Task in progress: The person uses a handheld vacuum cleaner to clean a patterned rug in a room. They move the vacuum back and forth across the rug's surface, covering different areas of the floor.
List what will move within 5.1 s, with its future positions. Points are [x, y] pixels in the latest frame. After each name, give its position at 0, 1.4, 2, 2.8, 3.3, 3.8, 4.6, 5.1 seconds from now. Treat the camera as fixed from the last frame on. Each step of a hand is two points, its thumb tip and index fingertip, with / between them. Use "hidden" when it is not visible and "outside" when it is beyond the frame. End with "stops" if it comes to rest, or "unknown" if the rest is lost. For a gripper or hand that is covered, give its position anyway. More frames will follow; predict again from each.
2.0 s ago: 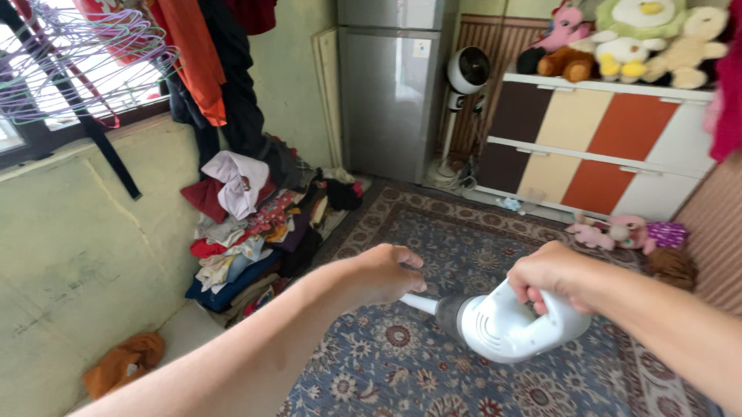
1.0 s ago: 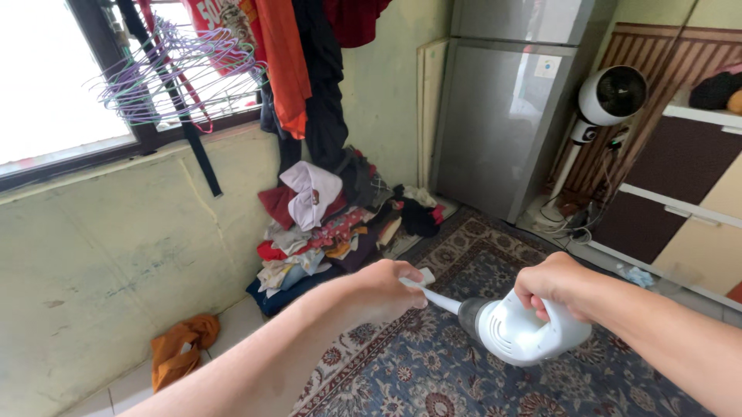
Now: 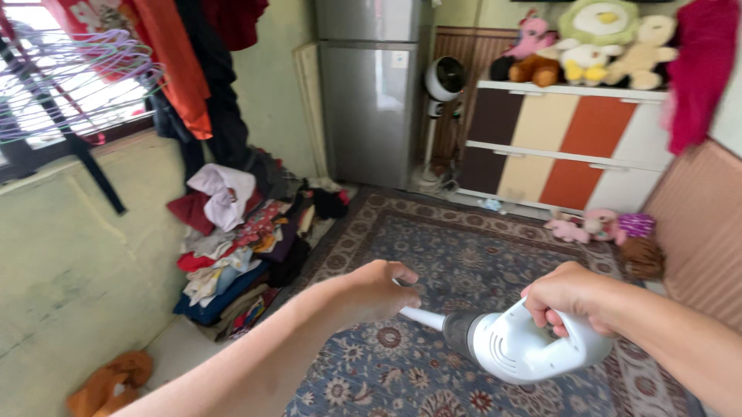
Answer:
white stick vacuum cleaner: [496, 343] outside outside outside outside outside outside outside
left hand: [416, 305]/[412, 283] outside outside [685, 397]/[681, 375] [711, 336]/[699, 320] [683, 331]/[668, 312] outside outside/[644, 411]

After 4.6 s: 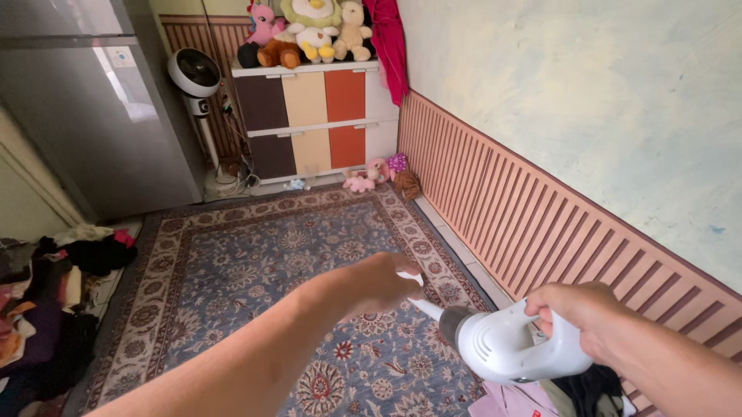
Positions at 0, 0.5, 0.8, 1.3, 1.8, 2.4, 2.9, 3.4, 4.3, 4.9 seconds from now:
white stick vacuum cleaner: [487, 342] [435, 332] [419, 303] [420, 245] [417, 218] [408, 216] [385, 243] [384, 334] [511, 328] [489, 286]
left hand: [420, 294]/[421, 275] [374, 299]/[376, 277] [351, 277]/[356, 261] [362, 204]/[360, 195] [373, 177]/[369, 172] [371, 195]/[362, 191] [351, 228]/[342, 221] [333, 323]/[322, 295] [449, 306]/[433, 283] [436, 279]/[422, 264]
right hand: [532, 306]/[537, 305] [452, 272]/[462, 280] [437, 248]/[444, 255] [433, 209]/[440, 216] [419, 185]/[425, 190] [404, 185]/[410, 185] [376, 199]/[381, 196] [367, 265]/[376, 262] [555, 278]/[520, 276] [512, 240]/[495, 243]

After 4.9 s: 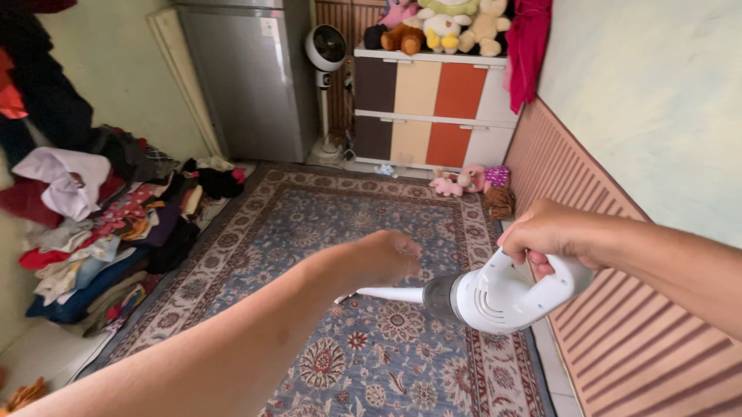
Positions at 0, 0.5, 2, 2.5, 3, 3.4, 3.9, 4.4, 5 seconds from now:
white stick vacuum cleaner: [478, 300] [446, 270] [510, 280] [524, 283] [458, 260] [423, 229] [369, 216] [333, 216] [399, 233]
left hand: [419, 271]/[421, 256] [396, 262]/[391, 250] [416, 286]/[406, 266] [431, 283]/[417, 264] [398, 270]/[389, 256] [366, 261]/[362, 251] [317, 228]/[317, 220] [292, 216]/[291, 208] [364, 223]/[358, 213]
right hand: [517, 259]/[504, 259] [462, 244]/[470, 246] [552, 237]/[522, 233] [573, 245]/[540, 236] [484, 233]/[464, 228] [442, 200]/[425, 202] [387, 190]/[374, 192] [343, 198]/[338, 202] [418, 210]/[403, 209]

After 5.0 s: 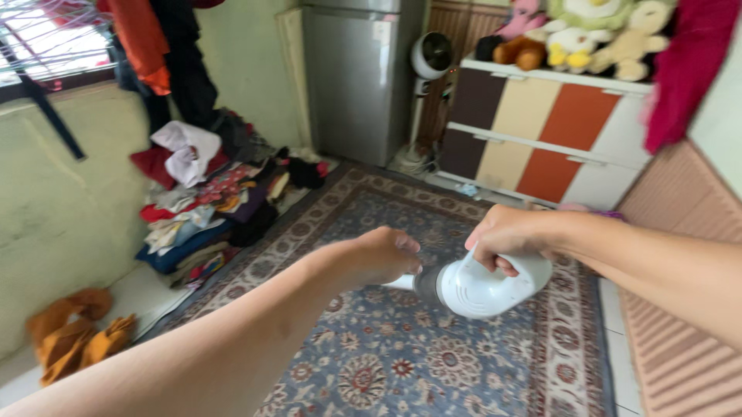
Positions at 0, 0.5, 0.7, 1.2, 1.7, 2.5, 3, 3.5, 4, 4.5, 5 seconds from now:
white stick vacuum cleaner: [461, 287] [673, 395] [693, 397] [687, 372] [584, 359] outside outside outside outside outside outside
left hand: [420, 269]/[417, 252] [550, 343]/[536, 307] [563, 345]/[545, 308] [551, 342]/[535, 312] [513, 346]/[498, 316] outside/[337, 406] outside outside outside outside outside
right hand: [490, 267]/[472, 257] outside/[707, 336] outside/[722, 339] outside/[709, 318] [640, 335]/[596, 313] [417, 380]/[412, 375] outside outside outside outside outside/[416, 397]

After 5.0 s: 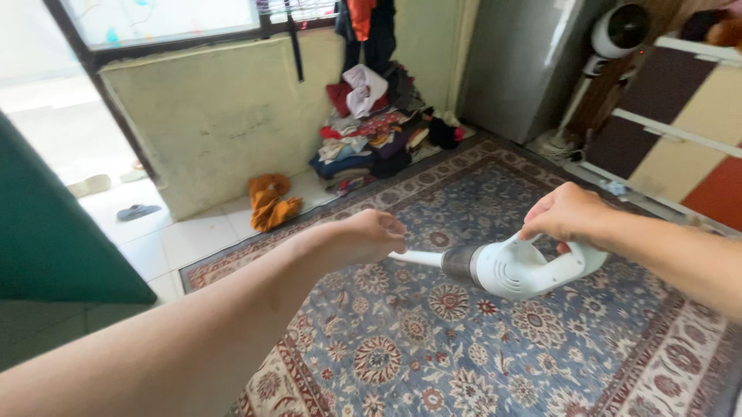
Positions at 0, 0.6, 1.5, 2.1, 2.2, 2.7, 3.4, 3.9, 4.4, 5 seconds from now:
white stick vacuum cleaner: [496, 268] [568, 316] [462, 247] [450, 239] [453, 241] [465, 256] [555, 284] [685, 347] [604, 320] [565, 239]
left hand: [402, 251]/[402, 237] [417, 263]/[423, 247] [386, 243]/[384, 234] [387, 240]/[386, 234] [387, 242]/[384, 234] [362, 252]/[363, 240] [338, 231]/[336, 206] [364, 227]/[367, 208] [422, 216]/[425, 205] [466, 169]/[463, 157]
right hand: [526, 237]/[531, 230] [642, 263]/[644, 260] [481, 213]/[489, 209] [457, 212]/[470, 207] [463, 213]/[473, 209] [481, 229]/[489, 225] [611, 238]/[621, 231] outside [668, 292]/[687, 295] [599, 207]/[606, 209]

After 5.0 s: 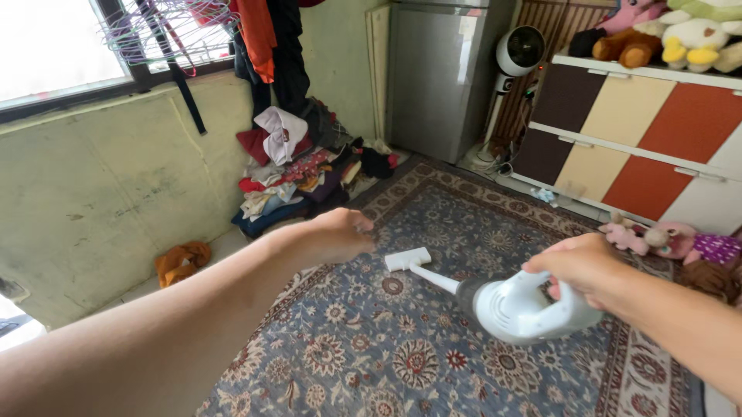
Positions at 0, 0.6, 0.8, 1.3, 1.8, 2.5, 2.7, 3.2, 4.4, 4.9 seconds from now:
white stick vacuum cleaner: [501, 309] [428, 245] [398, 229] [363, 199] [381, 160] [440, 160] [444, 169] [411, 217] outside [309, 330]
left hand: [369, 251]/[367, 229] [332, 194]/[335, 184] [309, 173]/[314, 162] [291, 155]/[300, 149] [325, 122]/[329, 119] [362, 109]/[366, 107] [364, 112]/[371, 110] [344, 130]/[362, 130] [289, 233]/[323, 228] [260, 181]/[289, 179]
right hand: [530, 268]/[537, 267] [444, 209]/[453, 217] [414, 195]/[425, 205] [385, 168]/[393, 178] [400, 133]/[405, 140] [469, 134]/[476, 136] [479, 143]/[488, 144] [452, 195]/[472, 201] outside [336, 331]/[353, 356]

